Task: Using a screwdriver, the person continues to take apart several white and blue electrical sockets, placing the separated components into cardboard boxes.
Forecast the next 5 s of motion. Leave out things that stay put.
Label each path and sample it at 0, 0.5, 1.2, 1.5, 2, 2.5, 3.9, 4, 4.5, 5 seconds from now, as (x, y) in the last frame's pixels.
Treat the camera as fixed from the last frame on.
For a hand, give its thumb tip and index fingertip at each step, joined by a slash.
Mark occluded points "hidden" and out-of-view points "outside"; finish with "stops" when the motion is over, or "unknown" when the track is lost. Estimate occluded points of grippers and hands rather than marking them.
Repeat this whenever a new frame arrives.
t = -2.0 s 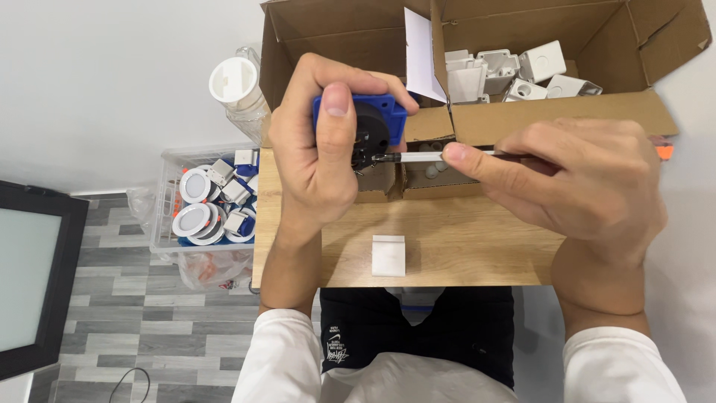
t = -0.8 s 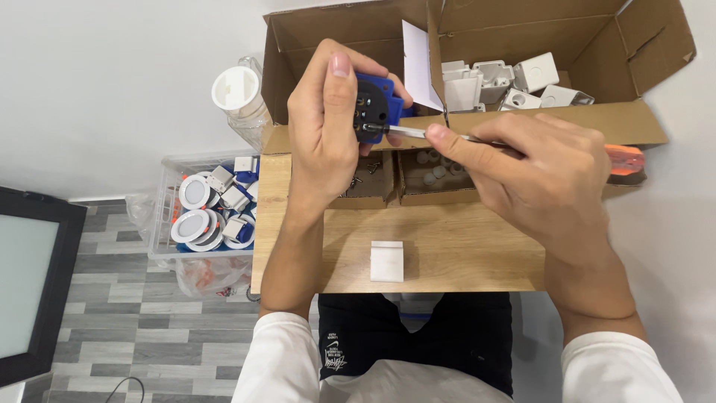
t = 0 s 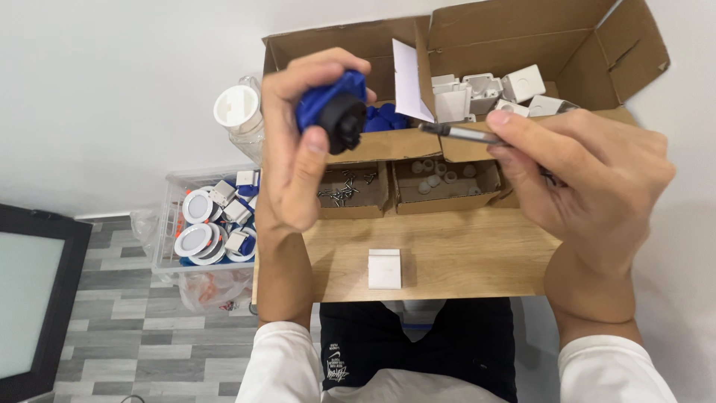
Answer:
blue socket with flip lid and black base: (335, 110) (403, 146) (402, 135) (413, 137) (428, 149) (434, 149) (418, 142) (418, 142) (427, 141) (428, 143)
orange-handled screwdriver: (498, 140) (500, 189) (531, 146) (503, 157) (493, 162) (527, 87) (498, 155) (497, 155) (502, 162) (505, 167)
left hand: (320, 135)/(335, 80) (415, 162)/(399, 115) (409, 157)/(409, 95) (417, 164)/(416, 93) (426, 165)/(432, 97) (425, 181)/(442, 115) (421, 161)/(429, 94) (423, 162)/(428, 93) (422, 180)/(433, 88) (408, 169)/(429, 96)
right hand: (503, 131)/(501, 121) (444, 200)/(462, 141) (472, 140)/(466, 135) (458, 160)/(469, 121) (435, 172)/(449, 115) (514, 102)/(515, 141) (425, 183)/(453, 106) (423, 182)/(451, 107) (449, 186)/(463, 109) (435, 176)/(466, 113)

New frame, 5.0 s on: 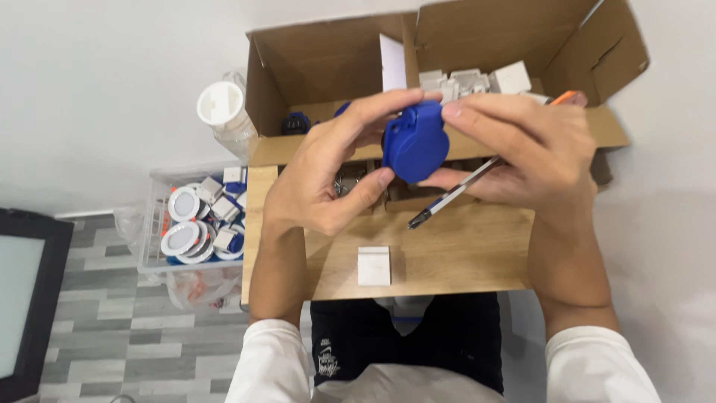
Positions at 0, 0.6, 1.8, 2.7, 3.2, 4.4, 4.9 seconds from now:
blue socket with flip lid and black base: (415, 142) (406, 129) (409, 139) (405, 122) (398, 121) (326, 93) (326, 93)
orange-handled screwdriver: (490, 166) (485, 157) (474, 173) (474, 156) (467, 157) (387, 254) (418, 204)
white plastic socket housing: (374, 266) (374, 266) (374, 266) (374, 266) (374, 266) (372, 276) (381, 189)
left hand: (394, 169)/(415, 95) (405, 167)/(413, 86) (425, 174)/(418, 92) (409, 158)/(403, 74) (396, 133)/(405, 95) (332, 88)/(326, 75) (394, 148)/(380, 105)
right hand: (422, 174)/(452, 111) (429, 159)/(440, 112) (440, 137)/(433, 140) (427, 137)/(427, 118) (427, 133)/(422, 122) (381, 282)/(369, 257) (402, 214)/(383, 169)

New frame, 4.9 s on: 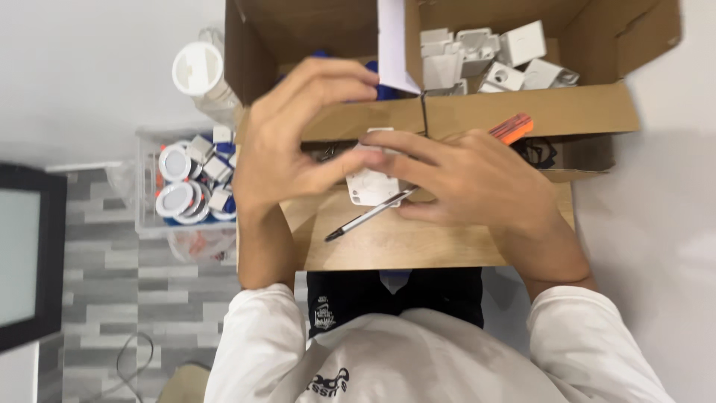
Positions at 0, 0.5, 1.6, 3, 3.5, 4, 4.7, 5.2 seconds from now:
orange-handled screwdriver: (412, 191) (462, 225) (467, 172) (485, 186) (476, 186) (470, 184) (472, 176) (467, 169)
white plastic socket housing: (374, 175) (384, 217) (400, 157) (384, 162) (405, 174) (385, 176) (390, 152) (372, 169)
left hand: (386, 147)/(372, 95) (348, 255)/(396, 99) (421, 175)/(390, 169) (386, 185)/(362, 125) (379, 180)/(372, 141) (398, 191)/(354, 108) (411, 204)/(366, 104) (366, 181)/(370, 82)
right hand: (395, 200)/(376, 154) (411, 210)/(425, 181) (435, 187)/(432, 82) (440, 204)/(477, 87) (422, 198)/(441, 107) (422, 193)/(447, 101) (423, 172)/(451, 92) (411, 159)/(431, 115)

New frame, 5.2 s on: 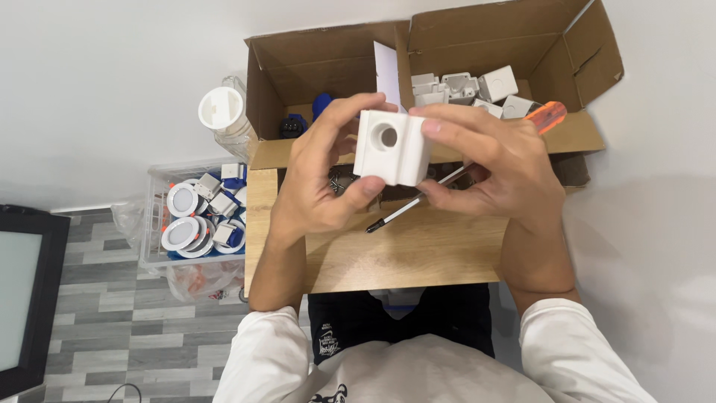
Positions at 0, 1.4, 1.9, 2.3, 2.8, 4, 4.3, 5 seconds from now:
orange-handled screwdriver: (462, 171) (474, 177) (472, 176) (476, 172) (460, 164) (539, 86) (508, 78) (433, 237)
white plastic socket housing: (393, 148) (416, 160) (415, 158) (416, 143) (417, 132) (528, 58) (521, 75) hidden
left hand: (381, 176)/(381, 102) (404, 191)/(387, 124) (398, 190)/(389, 124) (402, 196)/(381, 96) (394, 153)/(401, 117) (410, 147)/(412, 131) (433, 213)/(439, 196) (172, 263)/(176, 259)
right hand: (414, 168)/(430, 126) (420, 181)/(441, 108) (416, 185)/(437, 105) (422, 187)/(448, 119) (399, 179)/(425, 89) (547, 63)/(547, 48) (502, 67)/(493, 72) (428, 236)/(410, 238)

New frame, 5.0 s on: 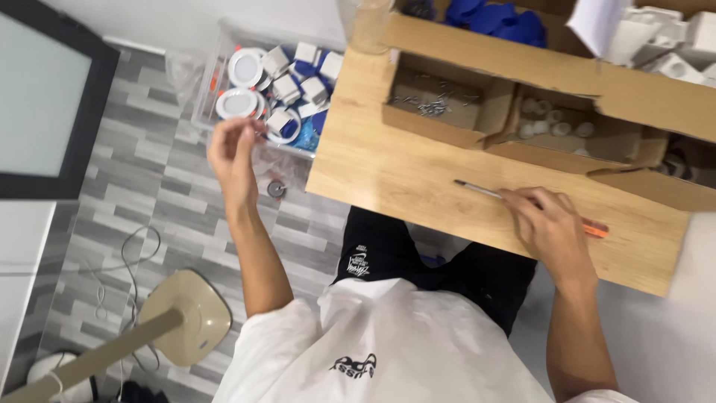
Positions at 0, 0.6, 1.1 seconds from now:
orange-handled screwdriver: (528, 203) (544, 206) (558, 204)
left hand: (249, 126)/(252, 124) (298, 117)/(286, 102) (293, 129)/(291, 116)
right hand: (521, 200)/(500, 195) (528, 194)/(518, 196) (546, 195)/(535, 197)

